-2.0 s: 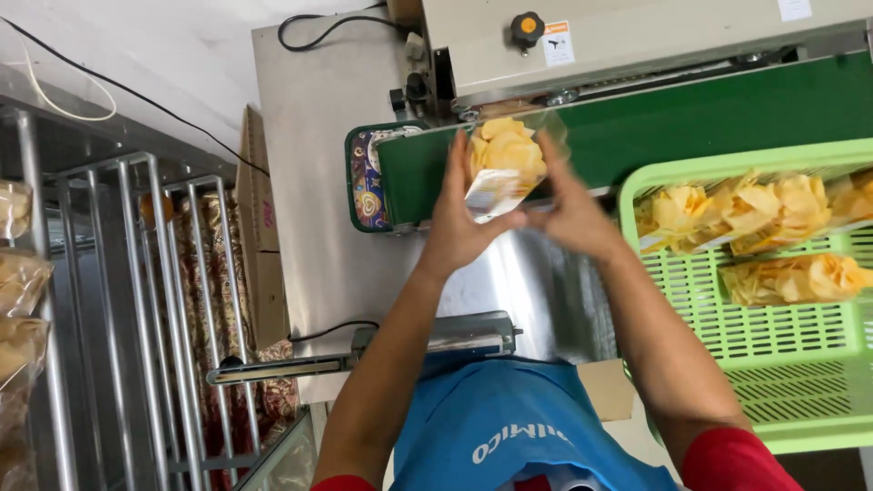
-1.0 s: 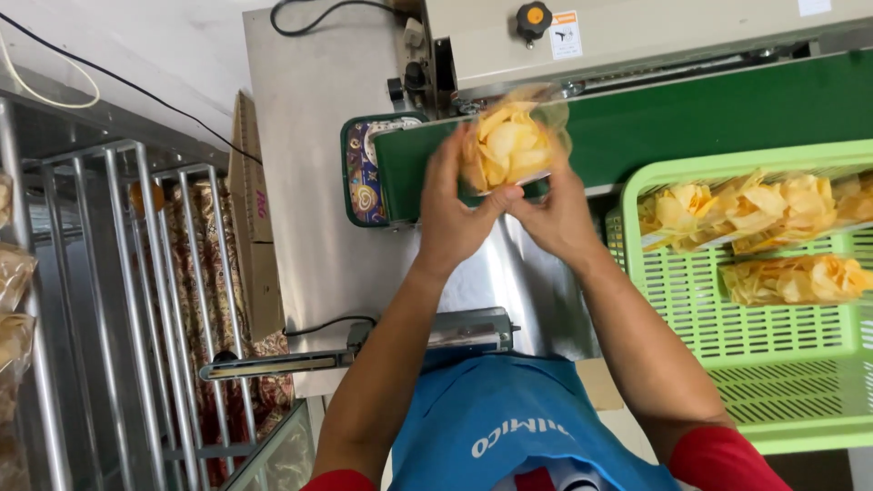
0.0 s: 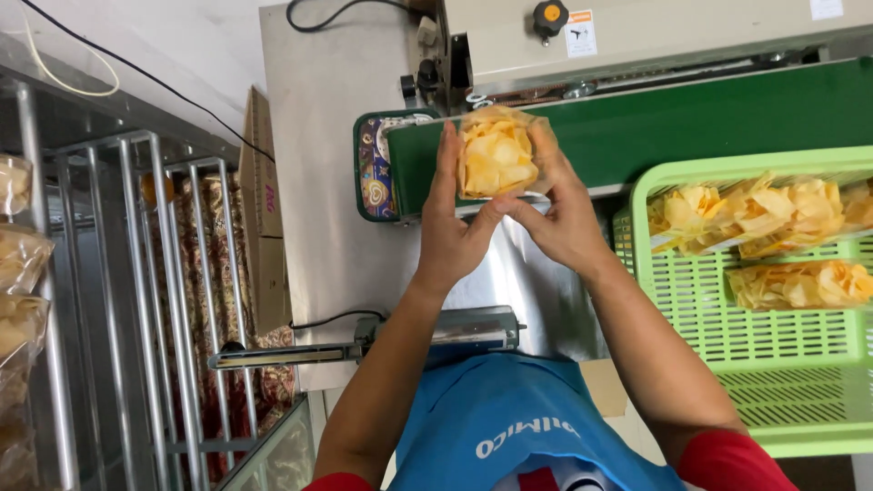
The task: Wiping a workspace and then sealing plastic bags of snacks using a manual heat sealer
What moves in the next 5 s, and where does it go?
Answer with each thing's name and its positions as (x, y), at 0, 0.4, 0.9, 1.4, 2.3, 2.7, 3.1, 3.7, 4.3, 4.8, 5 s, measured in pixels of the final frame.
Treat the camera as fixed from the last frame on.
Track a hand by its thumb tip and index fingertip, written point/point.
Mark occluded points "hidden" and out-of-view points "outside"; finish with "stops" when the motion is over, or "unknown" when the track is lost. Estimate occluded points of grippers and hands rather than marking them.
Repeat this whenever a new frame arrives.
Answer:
clear bag of taro chips with yellow label: (499, 155) (496, 154) (491, 145) (499, 154) (502, 194) (507, 197) (506, 191) (502, 191) (505, 181) stops
left hand: (511, 200)/(448, 132) (506, 188)/(475, 150) (491, 170)/(463, 139) (490, 157)/(479, 138) (496, 180)/(489, 183) (501, 172)/(495, 167) (499, 173)/(492, 164) (490, 168)/(484, 151) (491, 150)/(480, 130) (500, 165)/(483, 146) (491, 152)/(489, 148)
right hand: (498, 203)/(536, 127) (508, 188)/(529, 135) (505, 171)/(515, 149) (514, 148)/(520, 139) (513, 181)/(517, 172) (518, 170)/(532, 134) (522, 174)/(528, 151) (523, 165)/(524, 148) (522, 156)/(531, 120) (527, 149)/(533, 132) (528, 147)/(529, 139)

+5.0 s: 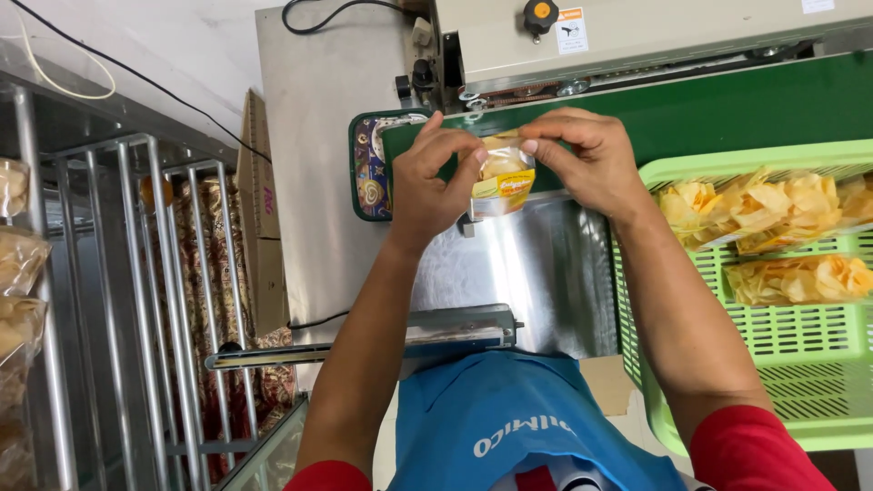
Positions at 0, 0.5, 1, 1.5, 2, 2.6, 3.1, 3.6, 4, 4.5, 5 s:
clear bag of taro chips with yellow label: (502, 179) (505, 184) (508, 212) (452, 272) (441, 288) (425, 276) (401, 293) (402, 296) (398, 299) (395, 295) (410, 280)
blue-grey manual heat sealer with lever: (416, 336) (416, 336) (416, 336) (416, 336) (416, 336) (416, 336) (416, 336) (416, 336) (416, 336) (416, 336) (385, 340)
left hand: (483, 150)/(482, 145) (490, 154)/(486, 148) (491, 202)/(496, 189) (435, 270)/(435, 270) (423, 271)/(426, 269) (410, 315)/(413, 316) (393, 342)/(396, 342) (396, 354)/(396, 355) (402, 373)/(405, 355) (412, 371)/(411, 352) (418, 367)/(419, 365)
right hand: (521, 144)/(521, 136) (531, 146)/(529, 145) (535, 201)/(534, 193) (465, 266)/(463, 265) (457, 275)/(454, 276) (445, 314)/(441, 317) (428, 340)/(424, 340) (427, 350)/(425, 344) (428, 350)/(425, 344) (405, 353)/(399, 348) (309, 377)/(294, 355)

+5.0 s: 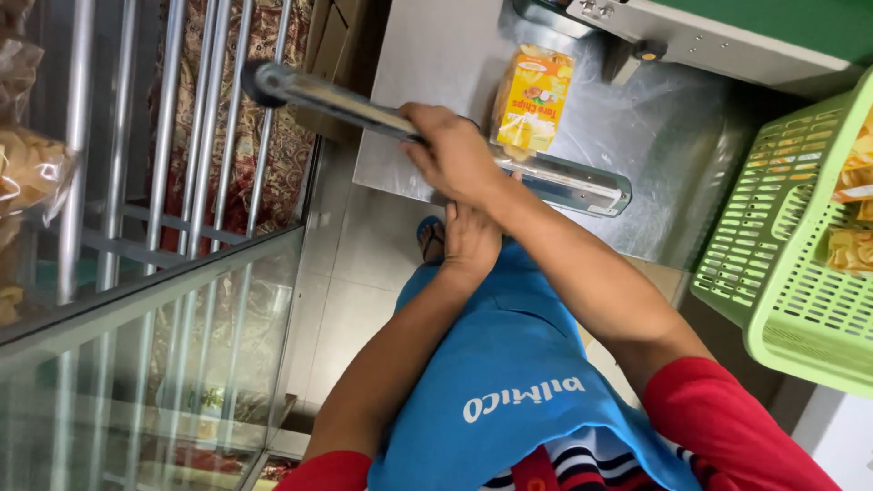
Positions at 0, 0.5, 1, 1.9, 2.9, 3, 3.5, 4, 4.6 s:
blue-grey manual heat sealer with lever: (484, 157) (539, 173) (536, 171) (532, 171) (531, 169) (536, 166) (502, 159) (508, 176) (508, 176)
left hand: (495, 207)/(495, 206) (493, 209)/(518, 174) (496, 206)/(519, 173) (488, 204)/(519, 171) (487, 203)/(516, 168) (489, 202)/(517, 167) (488, 197)/(500, 182) (496, 169)/(501, 166) (550, 119)/(514, 62)
right hand: (408, 150)/(402, 114) (622, 153)/(629, 182) (622, 158)/(623, 175) (623, 158)/(619, 179) (628, 156)/(620, 177) (637, 155)/(628, 168) (364, 121)/(354, 76) (536, 173)/(545, 160) (536, 177)/(532, 169)

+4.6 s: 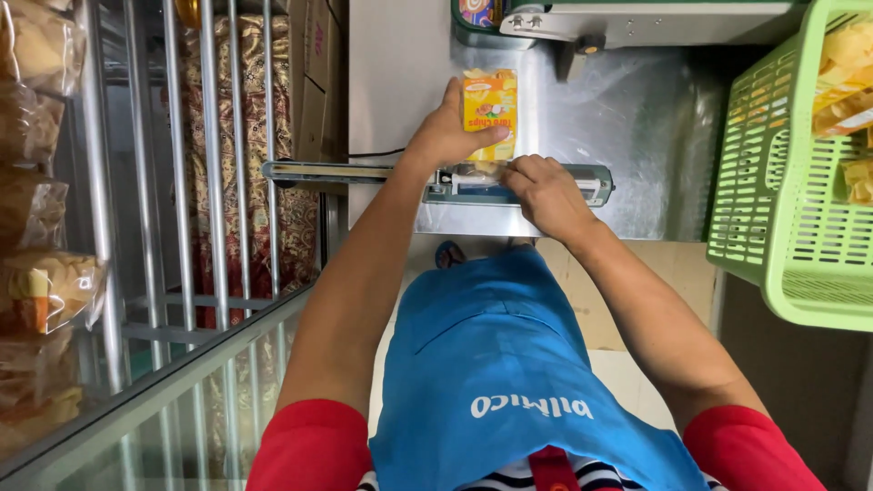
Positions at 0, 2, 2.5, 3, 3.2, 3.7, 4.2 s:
clear bag of taro chips with yellow label: (858, 181) hidden hidden outside outside outside outside

